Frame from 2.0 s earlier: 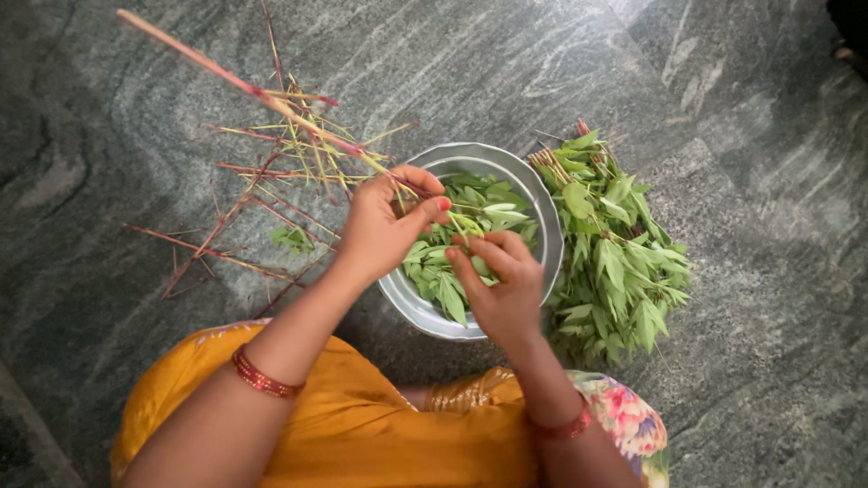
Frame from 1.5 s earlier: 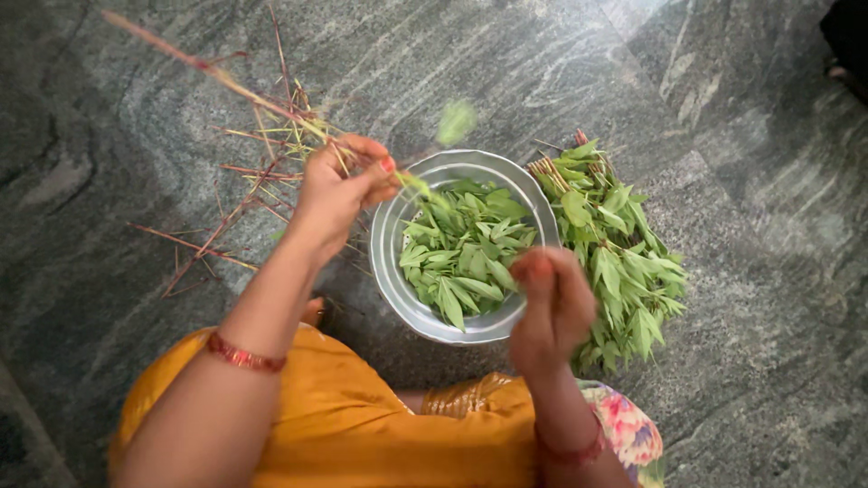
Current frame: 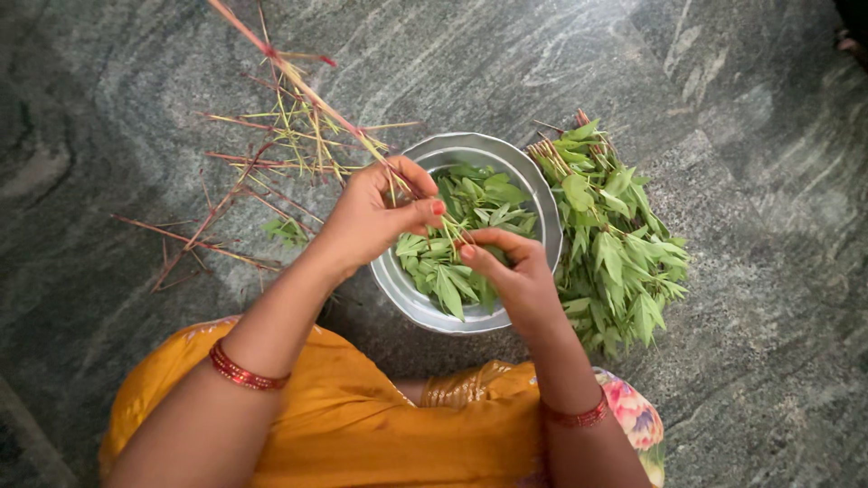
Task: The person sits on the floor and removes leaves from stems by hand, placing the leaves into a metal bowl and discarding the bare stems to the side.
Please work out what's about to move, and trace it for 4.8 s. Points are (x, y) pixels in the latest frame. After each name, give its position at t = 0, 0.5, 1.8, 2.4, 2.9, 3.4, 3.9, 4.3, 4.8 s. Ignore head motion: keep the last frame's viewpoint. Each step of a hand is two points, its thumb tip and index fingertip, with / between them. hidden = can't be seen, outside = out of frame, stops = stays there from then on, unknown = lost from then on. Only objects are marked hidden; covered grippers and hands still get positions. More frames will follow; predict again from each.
long reddish stem, nearly bare: (342, 122) (360, 124) (355, 120) (243, 173) hidden hidden hidden hidden hidden
reddish stem with green leaves: hidden hidden hidden hidden (594, 204) (683, 156) (432, 256) (418, 268) (432, 273)
left hand: (438, 205)/(428, 193) (453, 229)/(450, 212) (432, 189)/(429, 171) (312, 108)/(332, 138) (490, 235)/(483, 193) (442, 185)/(449, 170) (423, 171)/(430, 159) (434, 192)/(443, 182) (460, 218)/(457, 217)
right hand: (469, 250)/(459, 244) (470, 259)/(462, 262) (461, 271)/(462, 277) (448, 248)/(445, 220) (584, 215)/(589, 200) (683, 185)/(685, 167) (440, 260)/(430, 247) (484, 236)/(475, 214) (475, 226)/(470, 243)

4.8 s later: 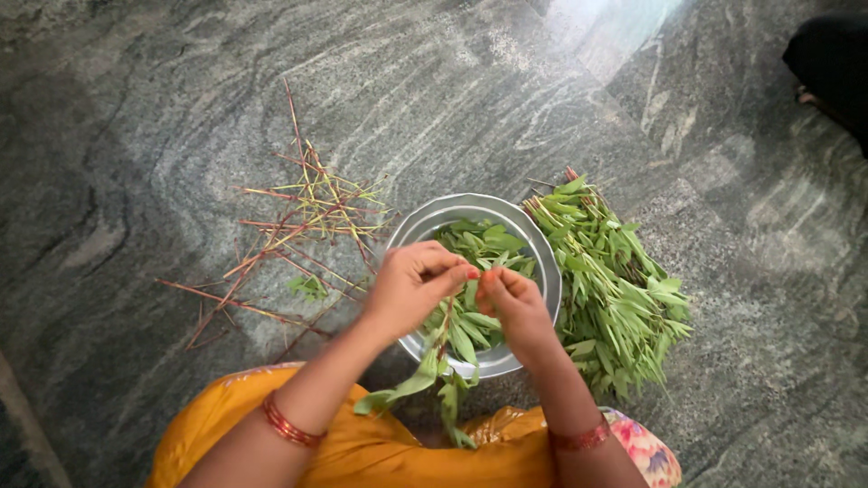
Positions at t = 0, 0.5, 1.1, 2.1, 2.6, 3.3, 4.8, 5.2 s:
reddish stem with green leaves: (448, 323) (437, 326) (435, 309) (436, 314) (454, 326) (455, 331) (450, 310) (440, 310)
left hand: (471, 271)/(469, 269) (440, 237)/(430, 236) (447, 253)/(451, 251) (451, 251)/(461, 248) (459, 267)/(465, 270) (463, 260)/(465, 272) (445, 239)/(444, 244) (427, 223)/(426, 234)
right hand: (487, 276)/(483, 292) (462, 300)/(452, 312) (470, 302)/(463, 307) (460, 305)/(450, 309) (463, 302)/(462, 311) (462, 300)/(465, 292) (460, 306)/(459, 300) (468, 308)/(460, 301)

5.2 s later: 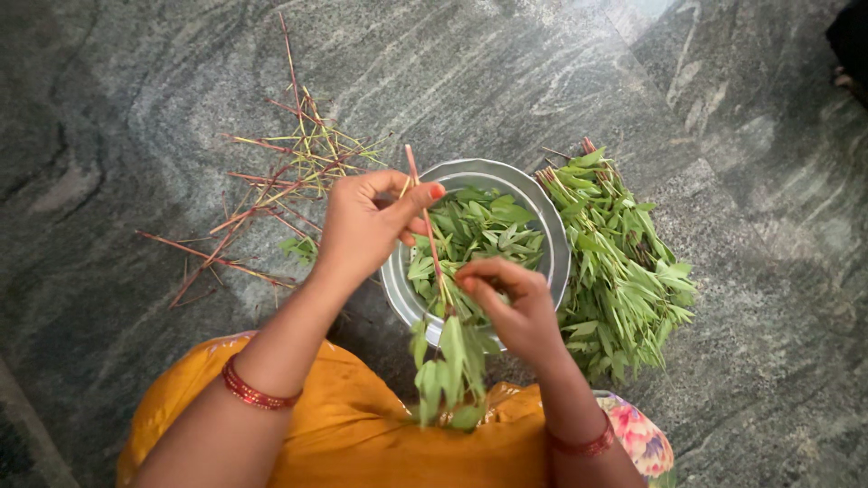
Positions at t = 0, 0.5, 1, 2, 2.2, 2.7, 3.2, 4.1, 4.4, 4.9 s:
reddish stem with green leaves: (441, 282) (457, 285) (434, 289) (471, 342) (418, 289) (352, 237) (419, 245) (400, 240) (431, 245) (448, 263)
left hand: (433, 188)/(431, 200) (461, 220)/(435, 222) (444, 197)/(421, 223) (462, 266)/(466, 276) (387, 198)/(393, 194) (308, 134)/(208, 73) (422, 225)/(429, 224) (391, 185)/(401, 191) (422, 206)/(430, 204) (443, 235)/(455, 239)
right hand: (469, 281)/(461, 274) (468, 278)/(461, 271) (486, 265)/(478, 266) (472, 286)/(465, 281) (460, 278)/(454, 293) (417, 245)/(407, 234) (433, 254)/(425, 255) (479, 255)/(469, 248) (431, 283)/(449, 257) (461, 274)/(465, 266)

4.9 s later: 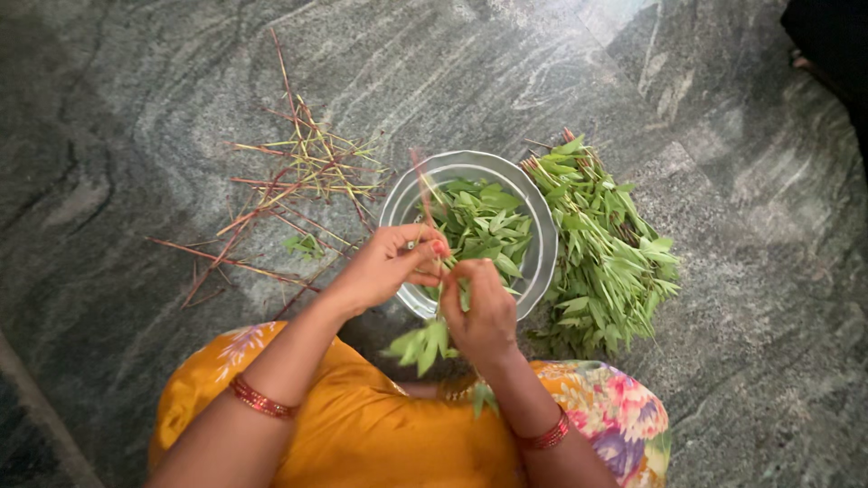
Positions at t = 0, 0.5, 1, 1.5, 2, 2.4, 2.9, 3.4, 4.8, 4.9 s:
reddish stem with green leaves: (439, 271) (408, 254) (450, 261) (397, 240) (412, 253) (436, 258) (393, 246) (413, 253) (424, 256) (425, 256)
left hand: (433, 246)/(446, 249) (404, 224)/(407, 223) (428, 250)/(436, 249) (369, 199)/(376, 198) (404, 220)/(411, 221) (421, 236)/(426, 235) (366, 201)/(367, 198) (399, 217)/(403, 225) (410, 220)/(413, 224) (413, 221)/(416, 225)
right hand: (452, 281)/(455, 273) (460, 267)/(457, 268) (493, 257)/(487, 265) (559, 239)/(556, 232) (435, 297)/(443, 281) (469, 266)/(460, 268) (610, 237)/(609, 234) (429, 310)/(445, 282) (440, 291)/(444, 280) (444, 293)/(446, 282)

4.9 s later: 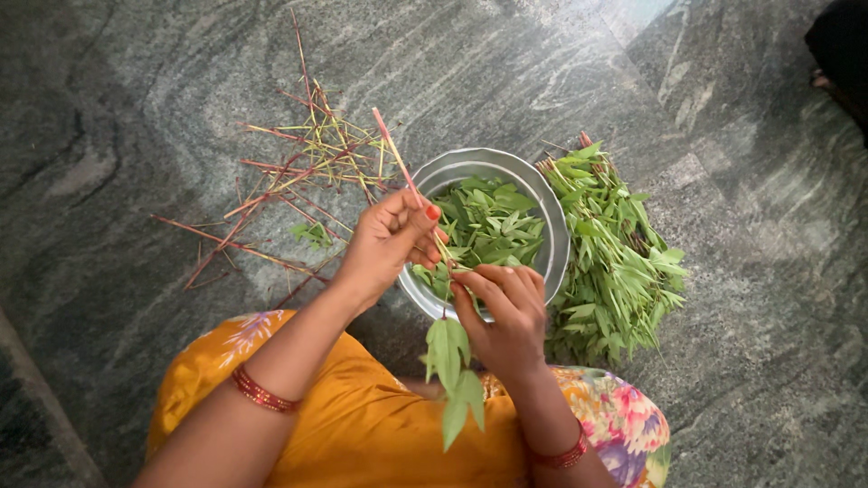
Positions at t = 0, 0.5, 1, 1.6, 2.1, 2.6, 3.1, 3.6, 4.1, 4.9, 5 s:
reddish stem with green leaves: (441, 248) (421, 244) (457, 227) (453, 216) (443, 184) (427, 193) (444, 191) (429, 179) (431, 180) (408, 173) (408, 172)
left hand: (431, 212)/(432, 216) (427, 209)/(429, 212) (454, 249)/(459, 242) (452, 234)/(457, 231) (452, 221)/(447, 212) (456, 225)/(449, 213) (459, 230)/(459, 222) (445, 206)/(441, 184) (445, 210)/(440, 196) (439, 204)/(431, 198) (443, 209)/(436, 203)
right hand: (458, 287)/(462, 276) (518, 255)/(521, 245) (472, 273)/(467, 270) (563, 230)/(556, 232) (550, 234)/(551, 225) (456, 263)/(472, 242) (522, 231)/(520, 227) (464, 256)/(455, 256) (466, 253)/(458, 269) (448, 258)/(459, 235) (452, 251)/(455, 230)

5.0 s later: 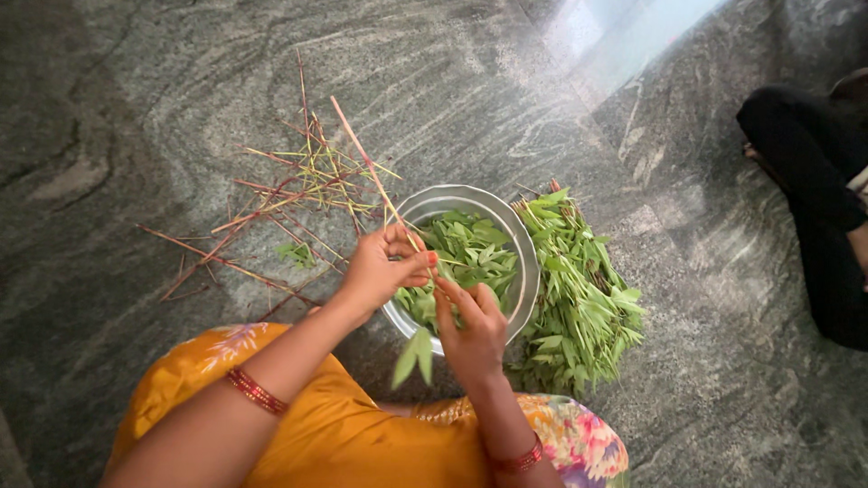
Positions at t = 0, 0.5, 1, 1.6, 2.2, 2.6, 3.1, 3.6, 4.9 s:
reddish stem with green leaves: (400, 221) (394, 210) (375, 205) (362, 204) (370, 215) (359, 219) (366, 228) (361, 218) (320, 195)
left hand: (430, 256)/(424, 250) (423, 248)/(416, 240) (410, 236)/(407, 226) (383, 224)/(382, 217) (424, 255)/(412, 248) (394, 239)/(392, 235) (409, 251)/(402, 246) (408, 245)/(402, 241) (345, 204)/(317, 195)
right hand: (438, 295)/(442, 276) (494, 282)/(502, 274) (438, 296)/(422, 310) (531, 277)/(524, 269) (451, 312)/(453, 306) (506, 291)/(500, 285) (457, 307)/(465, 297) (576, 337)/(568, 349) (495, 301)/(496, 285)

